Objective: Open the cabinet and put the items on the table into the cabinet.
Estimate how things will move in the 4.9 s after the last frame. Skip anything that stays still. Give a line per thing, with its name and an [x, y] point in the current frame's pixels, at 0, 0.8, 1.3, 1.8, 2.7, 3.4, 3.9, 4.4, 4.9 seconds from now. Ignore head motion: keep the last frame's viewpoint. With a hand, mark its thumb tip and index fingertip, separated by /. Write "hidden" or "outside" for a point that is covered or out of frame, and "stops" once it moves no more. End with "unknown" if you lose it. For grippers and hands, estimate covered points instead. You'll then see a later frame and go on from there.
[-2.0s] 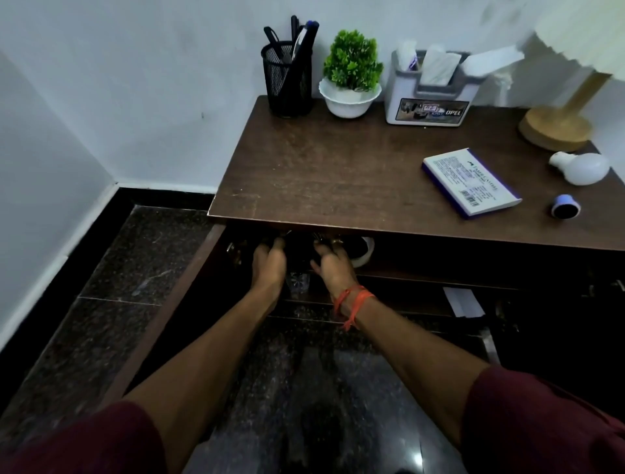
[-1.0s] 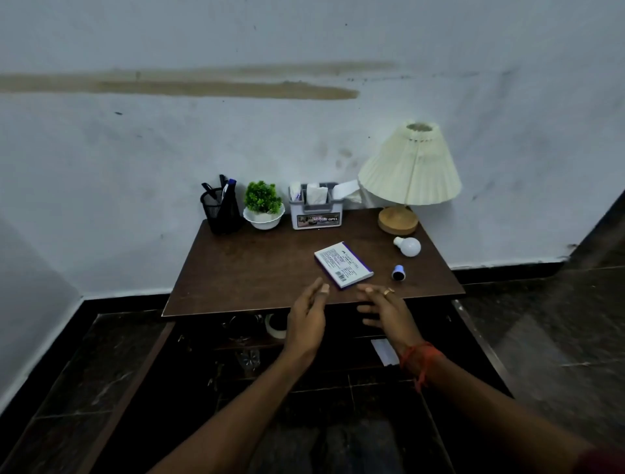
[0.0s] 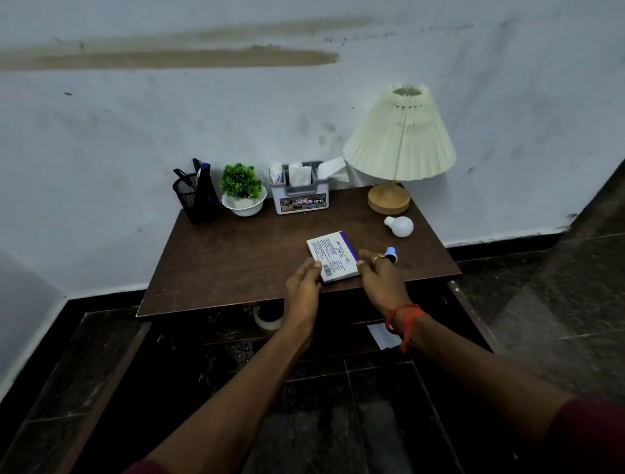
white and purple box: [334, 257] [368, 328] [382, 319] [376, 305] [380, 299] stops
small blue bottle: [391, 255] [391, 255] [391, 255] [391, 255] [391, 255] [391, 255] [386, 266] [379, 323] [353, 304]
left hand: [320, 265]/[323, 255] [343, 351]/[340, 335] [362, 335]/[359, 322] [356, 310]/[360, 301] [368, 321]/[369, 308] [374, 243]/[383, 240] [379, 258]/[393, 264] [365, 324]/[378, 322] [339, 307]/[348, 304]
right hand: [361, 260]/[360, 250] [398, 356]/[396, 334] [406, 339]/[403, 324] [392, 313]/[391, 304] [393, 328]/[395, 305] [410, 251]/[402, 246] [402, 259]/[387, 262] [393, 324]/[381, 320] [365, 304]/[356, 302]

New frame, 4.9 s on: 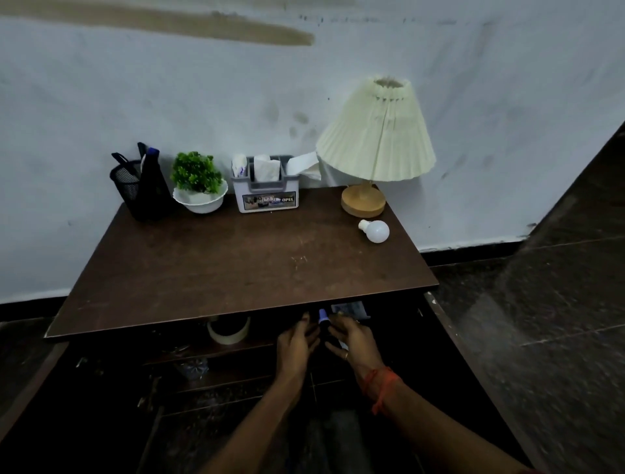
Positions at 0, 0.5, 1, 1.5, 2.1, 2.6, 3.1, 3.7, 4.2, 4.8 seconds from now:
white light bulb: [375, 231] [375, 231] [375, 231] [375, 231] [374, 230] [370, 259] [334, 308] [299, 346] [285, 351] [289, 323]
left hand: [307, 321]/[318, 318] [303, 320]/[310, 319] [345, 311]/[362, 318] [363, 238]/[367, 240] [365, 221]/[370, 224] [361, 247]/[368, 248] [314, 299]/[335, 307] [268, 342]/[286, 352] [259, 345]/[281, 354] [267, 327]/[274, 324]
right hand: [337, 318]/[327, 315] [329, 311]/[322, 307] [365, 319]/[348, 315] [406, 230]/[389, 232] [401, 210]/[381, 224] [401, 244]/[380, 255] [370, 297]/[345, 307] [335, 333]/[311, 341] [314, 346]/[296, 345] [303, 322]/[293, 320]

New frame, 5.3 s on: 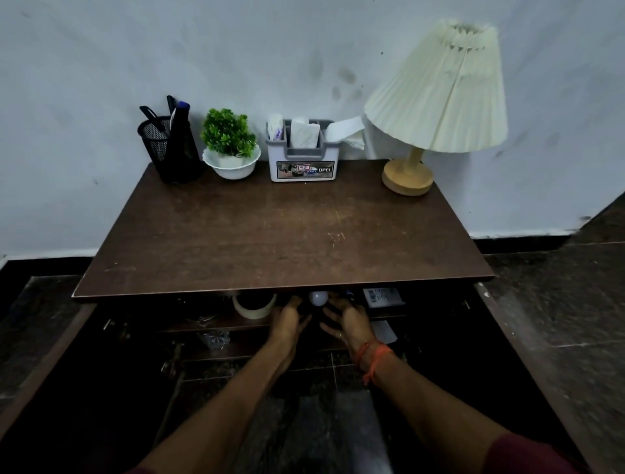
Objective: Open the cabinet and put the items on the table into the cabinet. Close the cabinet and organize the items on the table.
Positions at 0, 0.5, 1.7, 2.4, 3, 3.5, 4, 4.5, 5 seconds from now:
brown cabinet door: [73, 396] [73, 396] [48, 461] [54, 469] outside [75, 447] [87, 442] [110, 436] [178, 395]
brown cabinet door: [518, 376] [518, 376] [517, 428] [506, 434] [478, 445] [420, 380] [395, 342] [389, 330] [388, 324]
left hand: [298, 298]/[304, 290] [272, 322]/[280, 312] outside outside outside outside outside outside [248, 433]/[214, 456]
right hand: [332, 300]/[324, 295] [365, 322]/[351, 313] outside/[595, 465] outside outside [346, 442]/[363, 436] [313, 384]/[324, 358] [313, 364]/[325, 315] [313, 418]/[321, 361]

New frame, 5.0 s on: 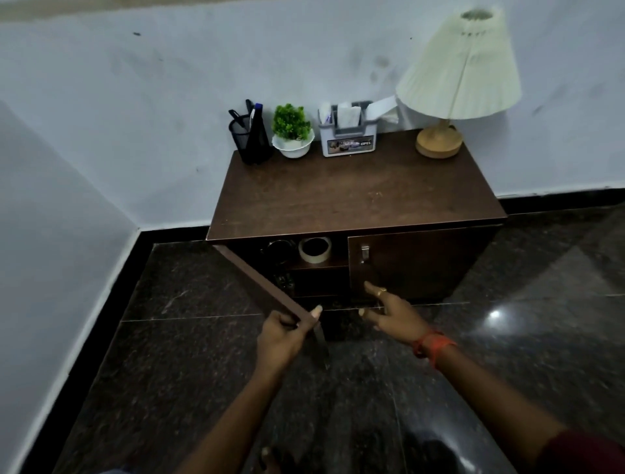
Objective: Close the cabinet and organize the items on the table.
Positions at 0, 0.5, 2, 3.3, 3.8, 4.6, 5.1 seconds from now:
brown cabinet door: [273, 298] [292, 275] [347, 265] stops
left hand: [319, 309]/[300, 326] [349, 241]/[331, 269] [389, 176]/[399, 184] [426, 124]/[437, 134] [422, 133]/[420, 145] [431, 136]/[434, 137] [427, 133]/[434, 143]
right hand: [360, 312]/[365, 282] [373, 274]/[381, 254] [468, 170]/[456, 175] [462, 135]/[457, 140] [466, 147]/[461, 150] [471, 147]/[467, 152] [471, 147]/[465, 151]

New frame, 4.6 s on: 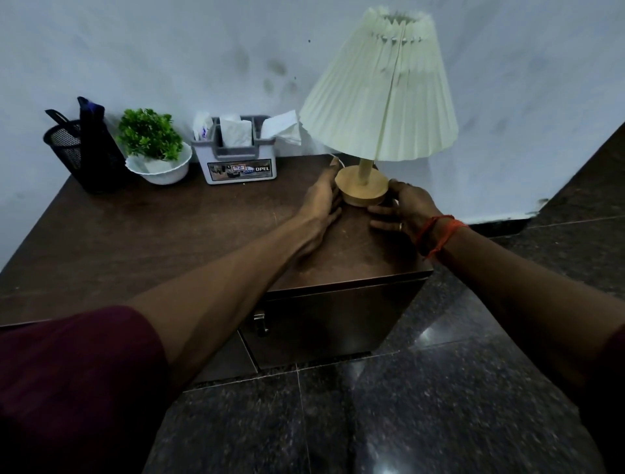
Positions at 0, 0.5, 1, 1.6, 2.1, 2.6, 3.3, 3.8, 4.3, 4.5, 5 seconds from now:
grey desk organizer: [236, 151] [236, 151] [236, 151] [237, 152] [257, 151] stops
left hand: [338, 163]/[344, 165] [332, 159]/[345, 172] [279, 163]/[284, 176] [188, 148]/[203, 155] unknown
right hand: [388, 179]/[384, 184] [388, 179]/[382, 184] [375, 195]/[369, 185] [279, 165]/[271, 168] [289, 185]/[287, 189] [286, 185]/[273, 172] [182, 178]/[189, 170] [179, 180]/[182, 160] [168, 185]/[181, 162] [189, 200]/[198, 178] [266, 257]/[267, 223]

